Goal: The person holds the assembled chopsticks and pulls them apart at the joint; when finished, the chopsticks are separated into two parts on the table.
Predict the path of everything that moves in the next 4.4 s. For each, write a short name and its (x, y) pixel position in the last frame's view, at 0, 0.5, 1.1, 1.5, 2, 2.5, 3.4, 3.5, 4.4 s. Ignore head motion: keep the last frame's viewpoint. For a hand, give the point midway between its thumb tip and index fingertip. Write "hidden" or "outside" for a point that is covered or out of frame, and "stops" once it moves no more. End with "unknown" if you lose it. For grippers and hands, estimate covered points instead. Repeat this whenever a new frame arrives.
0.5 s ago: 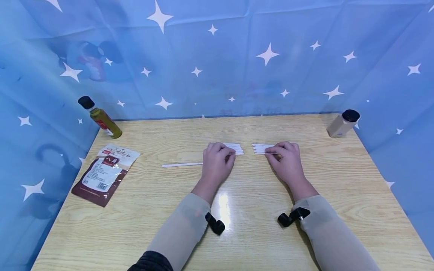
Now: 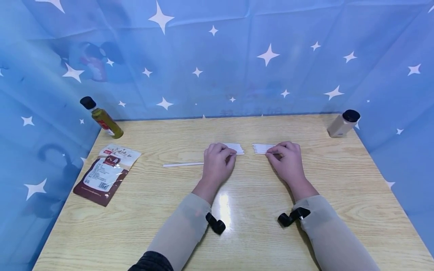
left hand: (240, 154) (239, 155) (235, 156) (231, 157) (216, 157) (197, 159) stops
right hand: (273, 153) (268, 153) (260, 155) (250, 157) (230, 158) (213, 159) (213, 158) (214, 157) (211, 159)

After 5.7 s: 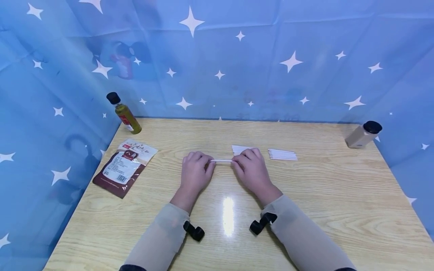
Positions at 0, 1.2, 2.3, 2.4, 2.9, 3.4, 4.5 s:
white chopstick half: (214, 160) (254, 159) (275, 158) (275, 158) (272, 157) (266, 153) (263, 155)
white chopstick half: (229, 160) (258, 162) (276, 163) (276, 163) (276, 163) (281, 161) (282, 161)
left hand: (219, 161) (246, 161) (262, 162) (262, 161) (260, 161) (255, 158) (255, 158)
right hand: (237, 161) (265, 163) (285, 165) (285, 165) (285, 165) (290, 162) (292, 161)

